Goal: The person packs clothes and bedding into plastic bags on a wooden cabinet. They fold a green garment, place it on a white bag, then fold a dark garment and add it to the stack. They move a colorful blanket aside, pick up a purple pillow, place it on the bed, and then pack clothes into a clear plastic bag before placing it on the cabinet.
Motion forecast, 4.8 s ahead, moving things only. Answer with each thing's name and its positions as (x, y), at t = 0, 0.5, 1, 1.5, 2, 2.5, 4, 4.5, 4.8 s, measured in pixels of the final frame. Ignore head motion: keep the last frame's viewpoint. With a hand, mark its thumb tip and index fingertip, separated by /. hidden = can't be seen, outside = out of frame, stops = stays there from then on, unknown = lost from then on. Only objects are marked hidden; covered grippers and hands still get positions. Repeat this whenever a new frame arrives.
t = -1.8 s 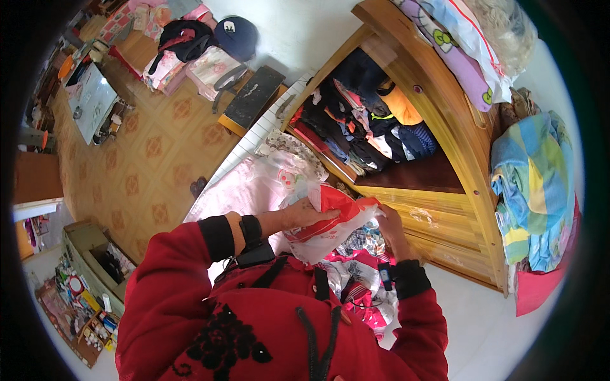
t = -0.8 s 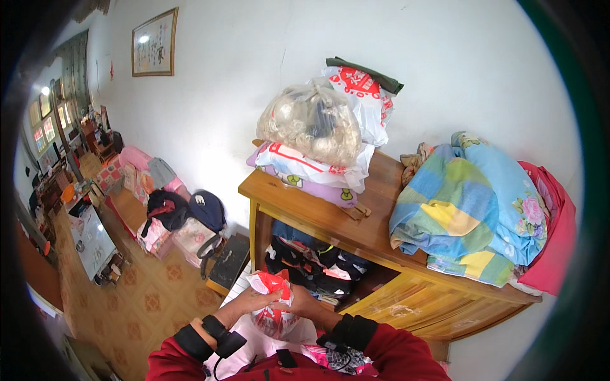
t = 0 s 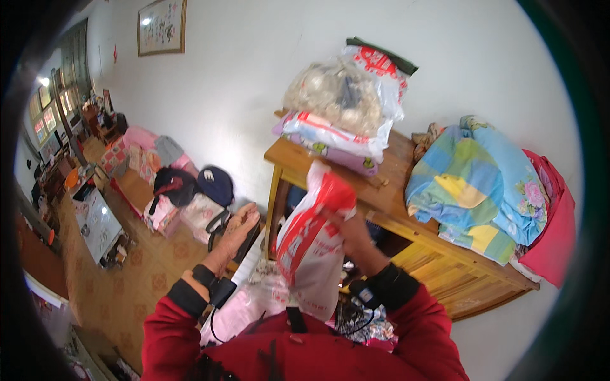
white plastic bag with red print: (315, 243) (310, 192) (327, 186) (362, 155) (384, 91) (380, 51) (370, 72) (370, 65) (366, 65)
left hand: (257, 213)/(255, 204) (274, 234)/(296, 233) (258, 191)/(283, 187) (305, 148)/(318, 140) (348, 41)/(364, 51) (362, 9)/(368, 20) (343, 73)/(351, 49) (342, 65)/(353, 50) (333, 69)/(347, 50)
right hand: (324, 212)/(325, 206) (356, 126)/(348, 121) (407, 133)/(385, 127) (414, 123)/(420, 109) (434, 85)/(418, 81) (421, 62)/(416, 62) (410, 88)/(412, 94) (392, 94)/(408, 75) (392, 96)/(403, 77)

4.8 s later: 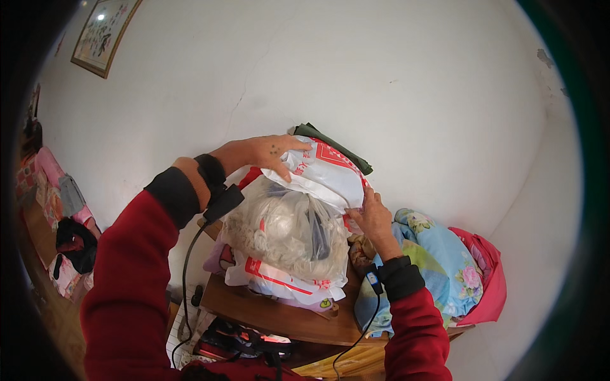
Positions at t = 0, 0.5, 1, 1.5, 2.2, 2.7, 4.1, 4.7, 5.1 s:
white plastic bag with red print: (329, 173) (319, 171) (319, 173) (320, 175) (329, 181) (325, 177) (332, 182) stops
left hand: (289, 178)/(310, 151) (267, 170)/(294, 154) (267, 174)/(290, 150) (282, 176)/(293, 166) (275, 182)/(278, 160) (271, 182)/(275, 161) (275, 187)/(276, 164) (275, 184)/(276, 164) (278, 183)/(278, 165)
right hand: (349, 211)/(365, 189) (344, 211)/(352, 192) (347, 223)/(357, 199) unknown

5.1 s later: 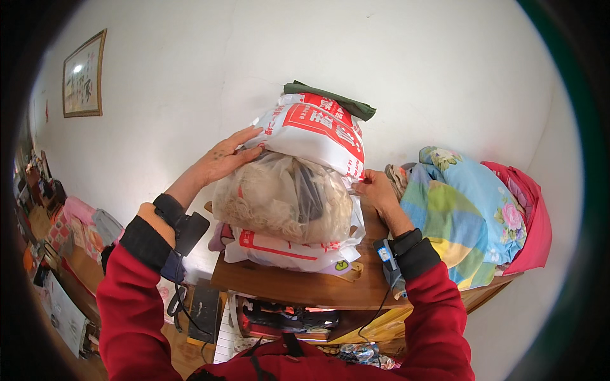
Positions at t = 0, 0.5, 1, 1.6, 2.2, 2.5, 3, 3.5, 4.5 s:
clear plastic bag of beige clothes: (283, 198) (283, 198) (283, 198) (283, 198) (283, 198) (284, 193) (286, 189) (282, 192) (269, 179)
left hand: (259, 149)/(261, 131) (258, 151)/(264, 134) (261, 154)/(268, 133) (256, 148)/(264, 133) (241, 192)/(245, 152) (251, 225)/(244, 171) (259, 215)/(249, 169) (263, 267)/(273, 225) (241, 246)/(251, 214)
right hand: (353, 188)/(353, 180) (342, 172)/(343, 163) (349, 191)/(345, 183) (347, 174)/(357, 153) (332, 231)/(353, 190) (318, 243)/(334, 205) (320, 229)/(336, 195) (300, 266)/(298, 231) (285, 260)/(287, 229)

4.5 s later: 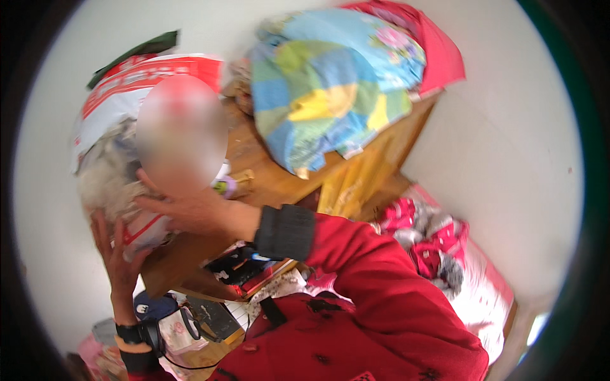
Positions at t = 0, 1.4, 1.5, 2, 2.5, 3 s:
clear plastic bag of beige clothes: (110, 176) (125, 165) (125, 165) (125, 165) (125, 165) hidden
left hand: (142, 247)/(119, 218) (142, 234)/(126, 211) (151, 237)/(133, 215) (313, 221)/(306, 204) (384, 205)/(380, 200) (376, 232)/(373, 228)
right hand: (175, 228)/(146, 204) (377, 200)/(377, 189) (369, 191)/(368, 181) (399, 181)/(395, 178) (448, 225)/(447, 225) (432, 252)/(432, 251)

